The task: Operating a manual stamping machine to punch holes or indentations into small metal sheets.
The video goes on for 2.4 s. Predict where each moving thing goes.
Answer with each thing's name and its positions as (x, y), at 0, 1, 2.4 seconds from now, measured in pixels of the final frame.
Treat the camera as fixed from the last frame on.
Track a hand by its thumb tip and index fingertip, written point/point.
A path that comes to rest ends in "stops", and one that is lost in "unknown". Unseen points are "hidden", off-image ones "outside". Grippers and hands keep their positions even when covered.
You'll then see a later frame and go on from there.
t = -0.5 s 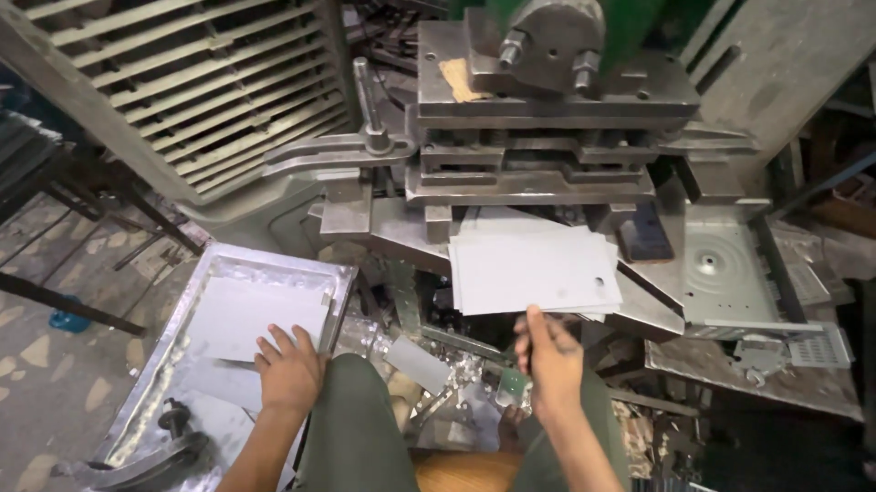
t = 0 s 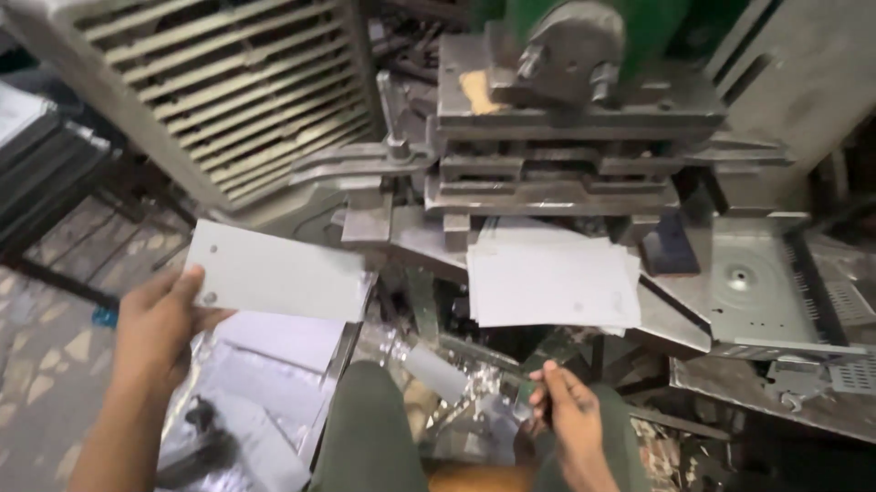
flat grey metal sheet: (276, 272) (546, 171) (553, 272)
flat grey metal sheet: (274, 336) (274, 336) (395, 268)
left hand: (192, 276)/(206, 276) (350, 286)/(354, 279) (294, 276)/(302, 277)
right hand: (553, 368)/(534, 379) (545, 177)/(544, 178) (541, 324)/(533, 344)

